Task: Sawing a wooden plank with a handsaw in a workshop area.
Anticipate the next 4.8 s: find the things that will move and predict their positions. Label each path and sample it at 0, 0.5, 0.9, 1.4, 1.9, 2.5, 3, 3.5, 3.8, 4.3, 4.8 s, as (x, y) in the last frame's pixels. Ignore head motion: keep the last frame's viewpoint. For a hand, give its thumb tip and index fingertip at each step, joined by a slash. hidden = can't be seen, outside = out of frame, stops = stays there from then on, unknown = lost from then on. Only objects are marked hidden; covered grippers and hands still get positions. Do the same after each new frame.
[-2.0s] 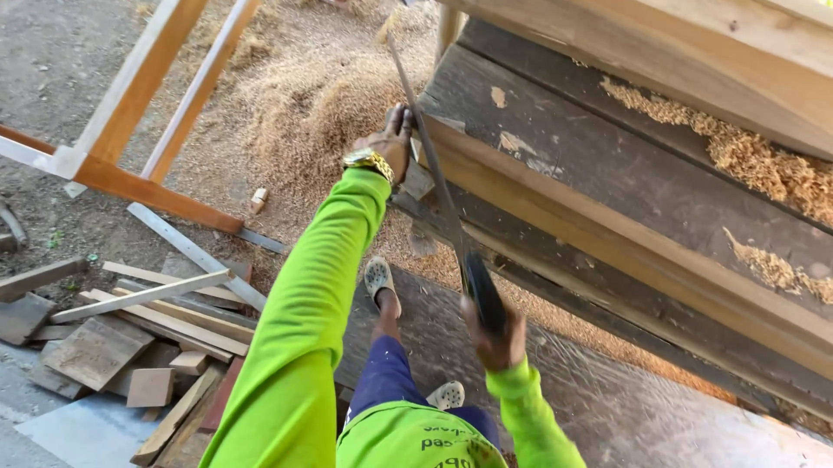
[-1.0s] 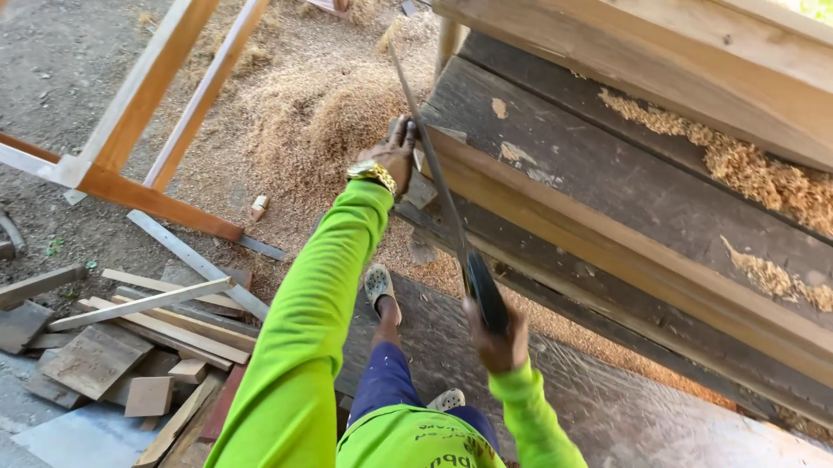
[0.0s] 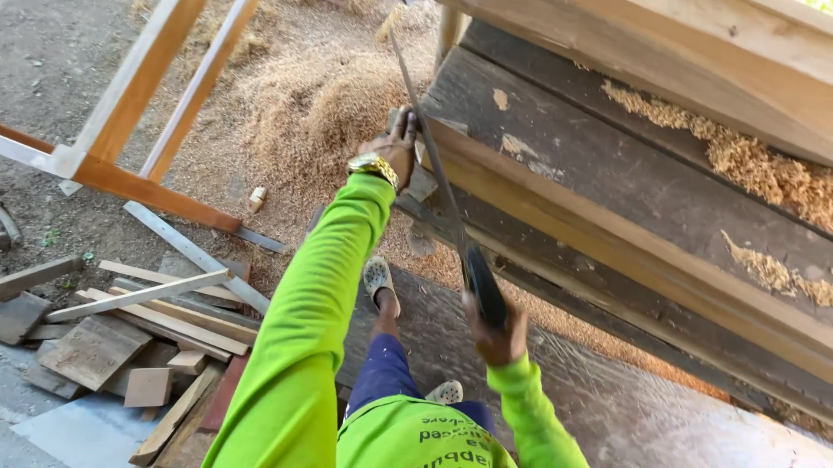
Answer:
handsaw with black handle: (446, 195) (414, 104) (434, 159) (430, 152) (439, 172) (407, 83) (454, 233) (407, 86) (425, 140) (435, 172) (423, 137)
left hand: (388, 153)/(411, 109) (398, 152)/(415, 119) (386, 156)/(414, 116) (389, 151)/(416, 120) (387, 153)/(410, 115) (395, 154)/(414, 117) (395, 143)/(406, 110) (396, 155)/(415, 123) (393, 157)/(403, 130) (391, 148)/(407, 109) (388, 156)/(409, 117)
right hand: (467, 297)/(467, 290) (441, 203)/(445, 201) (455, 260)/(458, 248) (453, 251)/(452, 243) (462, 279)/(463, 276) (430, 171)/(431, 173) (477, 345)/(478, 337) (428, 167)/(431, 166) (445, 240)/(448, 237) (459, 271)/(464, 270) (443, 234)/(446, 230)

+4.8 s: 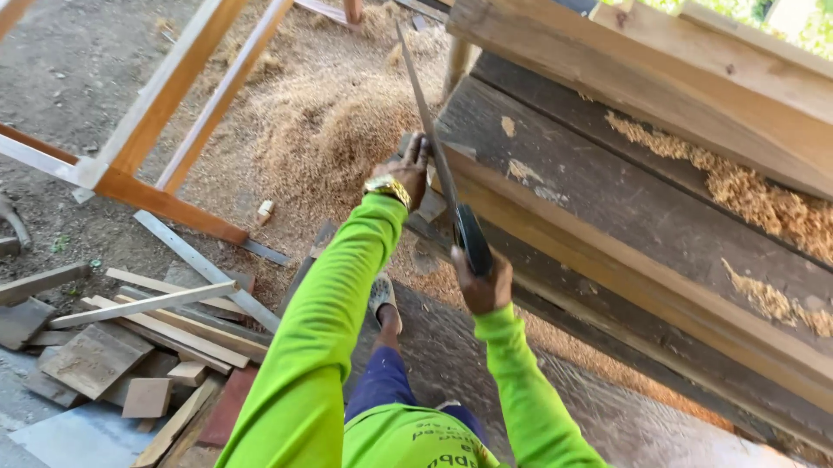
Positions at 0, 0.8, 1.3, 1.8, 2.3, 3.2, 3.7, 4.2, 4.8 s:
handsaw with black handle: (440, 159) (420, 108) (464, 262) (418, 102) (464, 260) (464, 265) (413, 104) (461, 265) (416, 112)
left hand: (404, 175)/(425, 139) (407, 172)/(425, 138) (413, 158)/(413, 129) (402, 171)/(421, 138) (413, 151)/(405, 122) (407, 160)/(406, 125) (402, 166)/(419, 134) (405, 158)/(406, 125) (402, 167)/(418, 135)
right hand: (457, 252)/(459, 249) (438, 181)/(441, 182) (482, 374)/(484, 374) (435, 175)/(438, 176) (485, 373)/(486, 374) (483, 375)/(484, 369) (432, 172)/(436, 179) (483, 378)/(484, 369) (434, 191)/(439, 196)

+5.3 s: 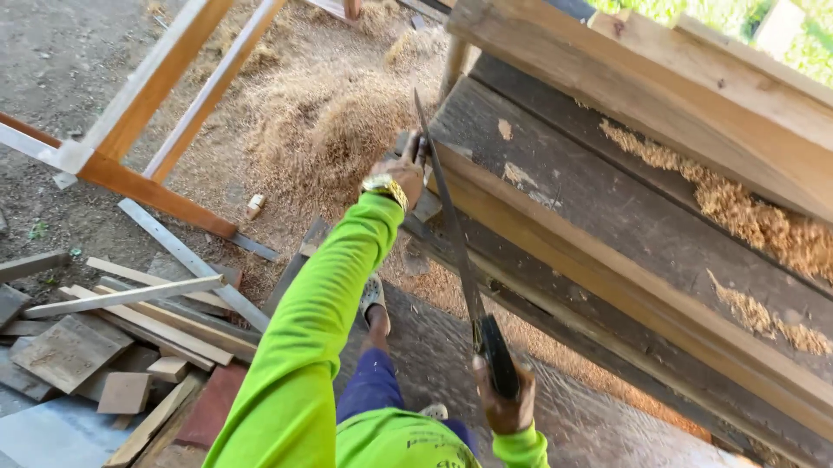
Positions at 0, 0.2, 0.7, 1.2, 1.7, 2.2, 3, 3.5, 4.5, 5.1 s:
handsaw with black handle: (462, 254) (427, 131) (453, 225) (423, 117) (452, 240) (414, 107) (438, 184) (437, 187) (447, 219) (417, 112)
left hand: (414, 166)/(414, 134) (406, 171)/(422, 140) (397, 174)/(425, 141) (405, 178)/(423, 148) (408, 172)/(419, 139) (403, 176)/(420, 145) (398, 170)/(416, 138) (393, 175)/(415, 149) stops
right hand: (477, 357)/(477, 354) (447, 225)/(450, 219) (470, 331)/(469, 327) (441, 210)/(444, 204) (468, 349)/(468, 345) (433, 190)/(433, 189) (453, 284)/(454, 285) (451, 287)/(451, 284) (461, 321)/(460, 316) (434, 199)/(435, 197)

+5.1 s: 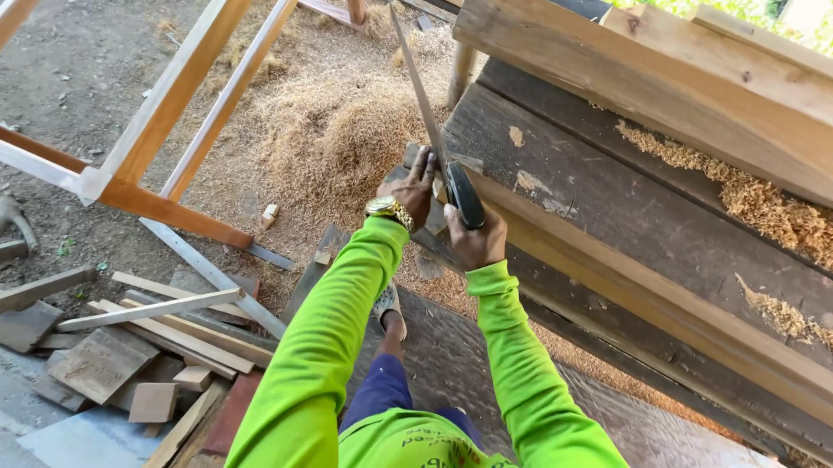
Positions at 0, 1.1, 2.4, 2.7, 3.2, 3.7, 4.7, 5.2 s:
handsaw with black handle: (432, 127) (433, 136) (473, 266) (467, 239) (446, 177) (460, 225) (457, 218) (444, 182)
right hand: (452, 214)/(453, 212) (451, 229)/(452, 229) (498, 385)/(499, 377) (488, 344)/(493, 329) (463, 273)/(469, 261) (481, 326)/(486, 307) (476, 317)/(479, 300) (465, 284)/(471, 269)

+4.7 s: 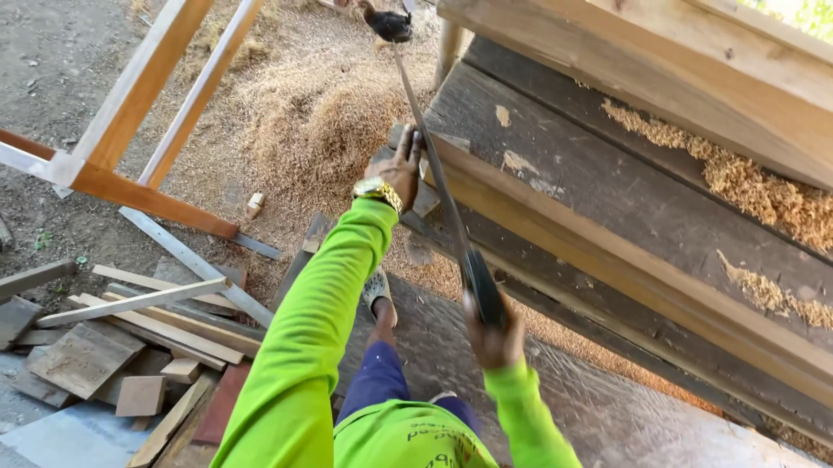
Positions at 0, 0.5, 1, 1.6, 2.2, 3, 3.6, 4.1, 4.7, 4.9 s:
handsaw with black handle: (446, 198) (434, 160) (440, 179) (459, 242) (415, 102) (419, 113) (464, 262) (413, 95) (412, 101) (426, 134)
left hand: (396, 169)/(418, 134) (398, 174)/(420, 138) (393, 169)/(418, 134) (398, 168)/(418, 130) (409, 170)/(420, 135) (407, 171)/(422, 135) (396, 166)/(422, 129) (408, 173)/(423, 136) (419, 138)/(415, 142) (414, 136)/(411, 137)
right hand: (467, 297)/(470, 280) (456, 264)/(462, 249) (458, 273)/(461, 259) (484, 354)/(487, 341) (436, 172)/(443, 154) (441, 200)/(444, 187) (485, 377)/(488, 381) (432, 165)/(437, 166) (429, 179)/(433, 188) (442, 220)/(449, 233)

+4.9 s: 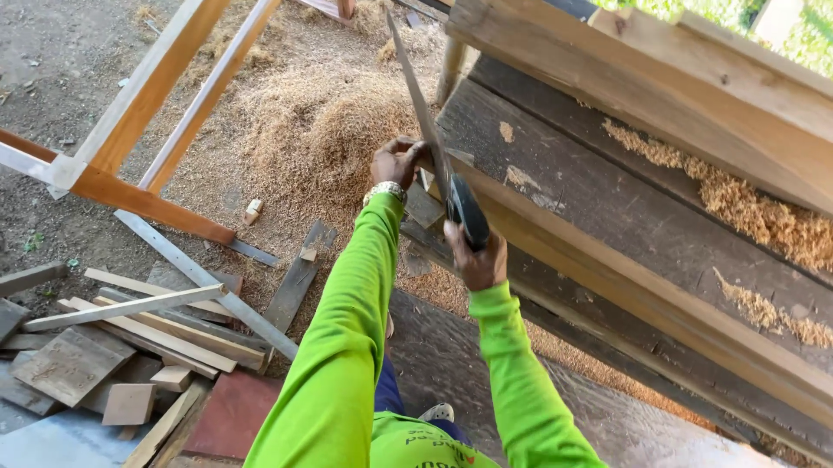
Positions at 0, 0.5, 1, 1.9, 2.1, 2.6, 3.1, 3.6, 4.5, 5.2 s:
handsaw with black handle: (435, 146) (472, 265) (430, 130) (430, 125) (458, 208) (442, 154) (460, 221) (433, 135) (444, 179) (474, 282)
right hand: (450, 231)/(456, 243) (494, 373)/(497, 360) (450, 221)/(453, 222) (449, 212)/(452, 217) (476, 310)/(478, 301) (463, 254)/(462, 251) (479, 329)/(480, 321) (452, 234)/(452, 239) (462, 277)/(461, 276) (494, 396)/(496, 395)

